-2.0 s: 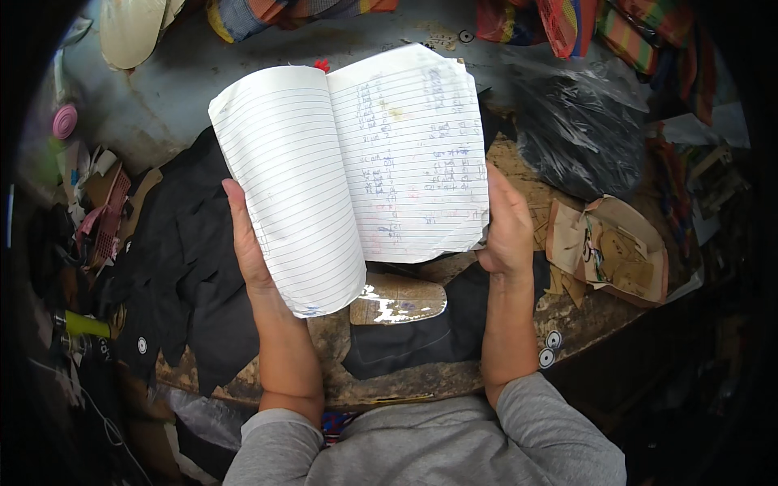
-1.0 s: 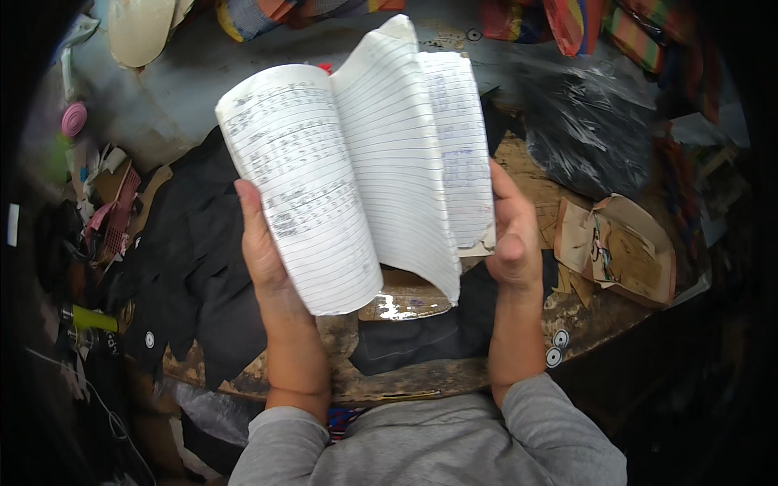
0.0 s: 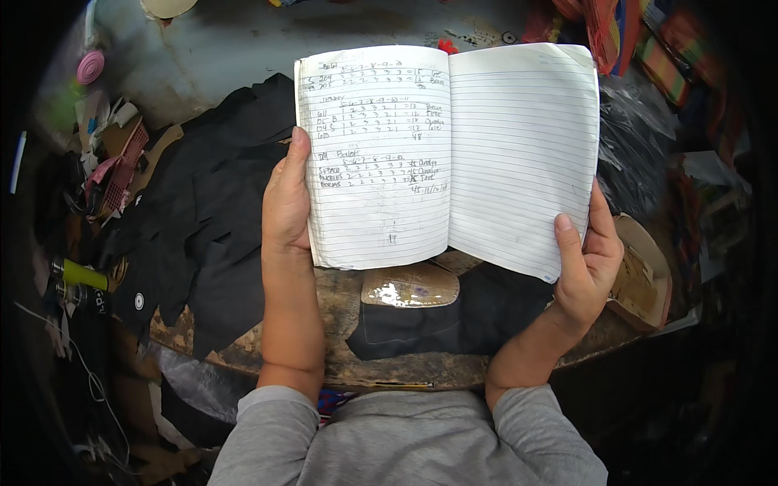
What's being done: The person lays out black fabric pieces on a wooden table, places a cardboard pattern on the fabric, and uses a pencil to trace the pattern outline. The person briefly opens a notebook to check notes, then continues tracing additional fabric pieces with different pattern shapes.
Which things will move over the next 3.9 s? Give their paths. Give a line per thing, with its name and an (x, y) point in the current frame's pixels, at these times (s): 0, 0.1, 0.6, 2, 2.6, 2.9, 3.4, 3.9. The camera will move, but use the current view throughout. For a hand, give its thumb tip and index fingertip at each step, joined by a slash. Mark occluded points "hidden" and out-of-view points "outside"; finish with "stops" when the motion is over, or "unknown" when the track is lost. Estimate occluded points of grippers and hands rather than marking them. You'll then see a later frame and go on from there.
red-covered notebook: (447, 156) (451, 159) (460, 157) (462, 150) (468, 139) stops
left hand: (292, 128)/(346, 128) (306, 134)/(347, 131) (349, 198)/(348, 142) unknown
right hand: (563, 217)/(580, 172) (561, 222)/(580, 173) (569, 229)/(592, 178) (579, 240)/(609, 197) (579, 237)/(614, 191) (582, 235)/(618, 190) (586, 230)/(616, 187) (581, 228)/(609, 186)

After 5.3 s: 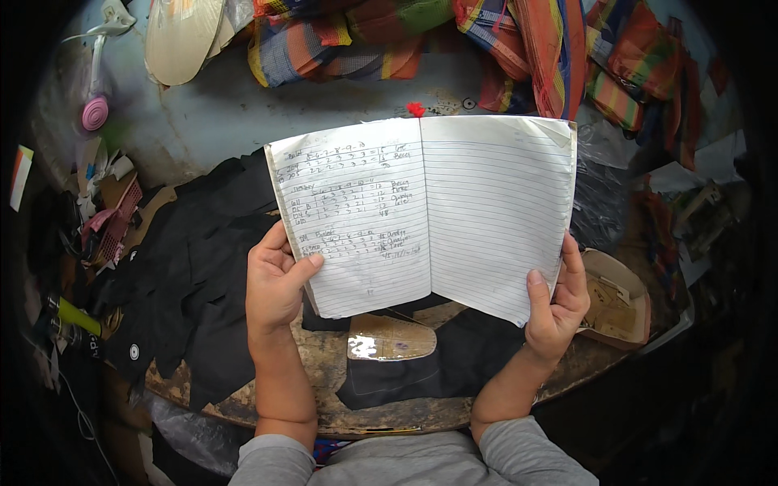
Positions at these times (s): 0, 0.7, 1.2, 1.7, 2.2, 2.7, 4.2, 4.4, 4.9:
right hand: (534, 274)/(558, 230) (535, 276)/(559, 232) (528, 270)/(550, 228) (525, 277)/(547, 228) (523, 281)/(545, 231) (507, 285)/(528, 233) (513, 281)/(536, 231) (512, 283)/(536, 232) (521, 283)/(548, 235)

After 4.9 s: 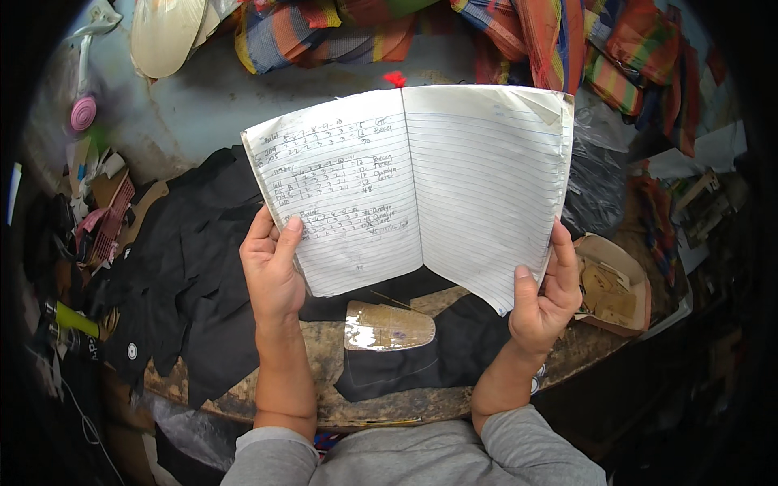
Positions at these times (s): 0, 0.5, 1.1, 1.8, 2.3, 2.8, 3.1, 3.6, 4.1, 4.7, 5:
red-covered notebook: (412, 188) (412, 185) (349, 187) (484, 271) (669, 351) (660, 348) (657, 340) (653, 335) (643, 324) stops
left hand: (294, 219)/(292, 191) (293, 219)/(290, 189) (321, 268)/(313, 224) (476, 393)/(490, 336) (482, 398)/(500, 362) (471, 405)/(491, 371) (473, 395)/(492, 371) (471, 386)/(492, 372) unknown
right hand: (522, 268)/(549, 218) (523, 271)/(550, 220) (391, 334)/(382, 280) (490, 349)/(509, 308) (656, 378)/(668, 374) (652, 373)/(662, 367) (649, 365)/(658, 359) (650, 362)/(658, 355) (642, 354)/(650, 343) stops

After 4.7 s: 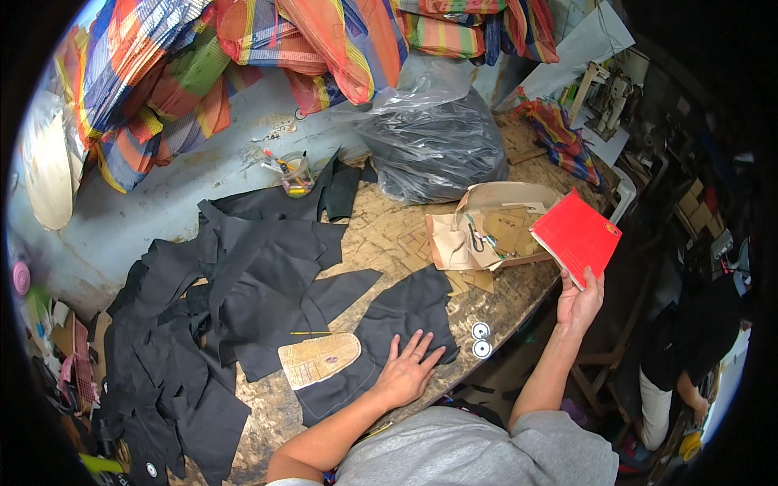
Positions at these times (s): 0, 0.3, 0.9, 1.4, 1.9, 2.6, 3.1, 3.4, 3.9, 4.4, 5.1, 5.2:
red-covered notebook: (576, 237) (574, 237) (586, 241) (614, 242) (606, 213) hidden hidden hidden hidden hidden hidden hidden
cardboard pattern: (319, 360) (319, 360) (319, 360) (319, 360) (319, 360) (319, 360) (314, 357) (322, 354) (350, 315) (317, 390) (304, 396) (305, 396)
thin yellow pencil: (310, 333) (310, 333) (310, 333) (310, 333) (310, 333) (310, 333) (312, 331) (356, 295) (347, 314) (339, 331) (353, 355) (351, 355)
black fabric piece with traced outline: (379, 337) (379, 337) (379, 337) (379, 337) (379, 337) (379, 337) (379, 337) (379, 337) (348, 376) (312, 383) stops
right hand: (589, 265)/(594, 252) (588, 266)/(593, 252) (596, 271)/(603, 258) (615, 278)/(626, 264) (616, 251)/(621, 236) (351, 306)/(349, 298) (333, 323)/(322, 314) (359, 285)/(352, 280) (387, 298)/(387, 285) (337, 334)/(330, 325) (343, 356)/(344, 355) (340, 357)/(343, 355)

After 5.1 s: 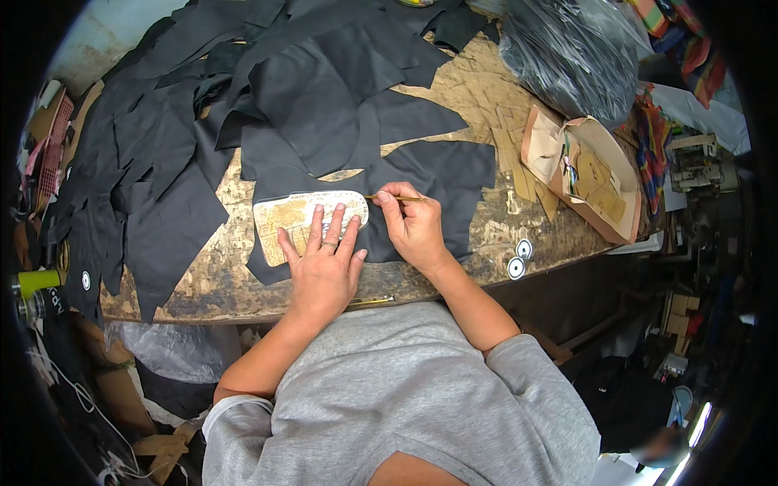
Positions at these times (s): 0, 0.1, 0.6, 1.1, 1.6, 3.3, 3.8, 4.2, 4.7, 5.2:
cardboard pattern: (309, 224) (310, 224) (311, 222) (312, 222) (312, 222) (409, 176) (361, 222) (367, 227) (384, 233) (384, 229)
thin yellow pencil: (395, 198) (393, 197) (433, 185) (407, 187) hidden hidden (458, 170) (480, 179) (456, 144) (484, 147)
black fabric piece with traced outline: (377, 209) (377, 209) (377, 209) (377, 209) (377, 209) (377, 209) (339, 206) (347, 202) (337, 202) (337, 202)
small dark triangular fabric scrap: hidden hidden hidden hidden hidden hidden hidden hidden (448, 186) (471, 140)
left hand: (359, 255)/(356, 219) (359, 254)/(357, 218) (364, 252)/(359, 221) (364, 252)/(359, 221) (362, 253)/(357, 219) (276, 245)/(266, 231) (411, 299)/(385, 234) (402, 310)/(389, 246) (402, 312)/(406, 259) (405, 298)/(405, 251)
right hand: (381, 193)/(380, 193) (377, 192)/(379, 192) (419, 182)/(452, 133) (387, 185)/(380, 190) (373, 225)/(370, 219) (462, 178)/(471, 169) (449, 161)/(462, 159) (464, 164)/(480, 164) (456, 151)/(443, 150) (471, 131)/(473, 123)

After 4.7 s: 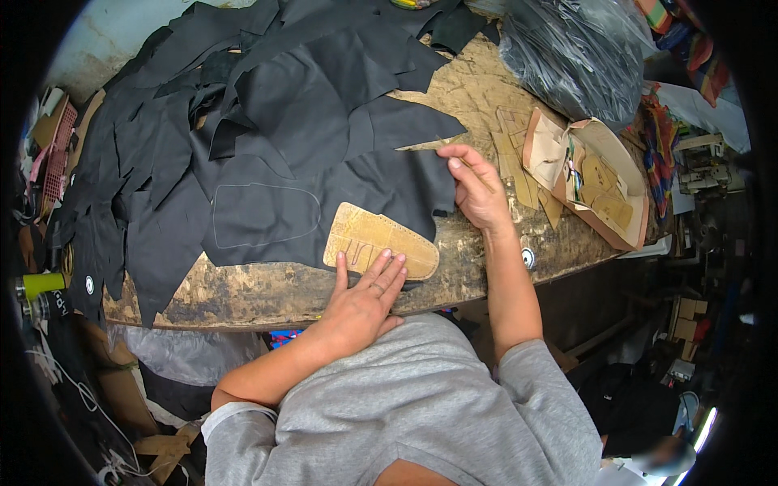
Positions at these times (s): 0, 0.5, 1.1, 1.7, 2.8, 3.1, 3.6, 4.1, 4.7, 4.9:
cardboard pattern: (379, 243) (380, 239) (381, 213) (377, 222) (381, 222) (383, 223) (382, 220) (388, 218) (391, 221) (392, 226)
thin yellow pencil: (452, 151) (484, 152) (467, 197) (452, 208) (458, 213) (460, 213) (457, 215) (369, 243) (350, 230) (347, 198)
small dark triangular fabric scrap: (445, 194) (470, 145) (480, 145) stops
left hand: (399, 323)/(403, 269) (402, 308)/(402, 261) (439, 283)/(410, 225) (433, 293)/(408, 231) unknown
right hand: (453, 157)/(440, 157) (470, 136)/(473, 127) (434, 198)/(446, 175) (434, 218)/(429, 199) (436, 234)/(431, 202) (437, 234)/(433, 203) (435, 198)/(409, 193) (349, 259)/(348, 252) (338, 237)/(340, 229) (332, 203)/(333, 200)

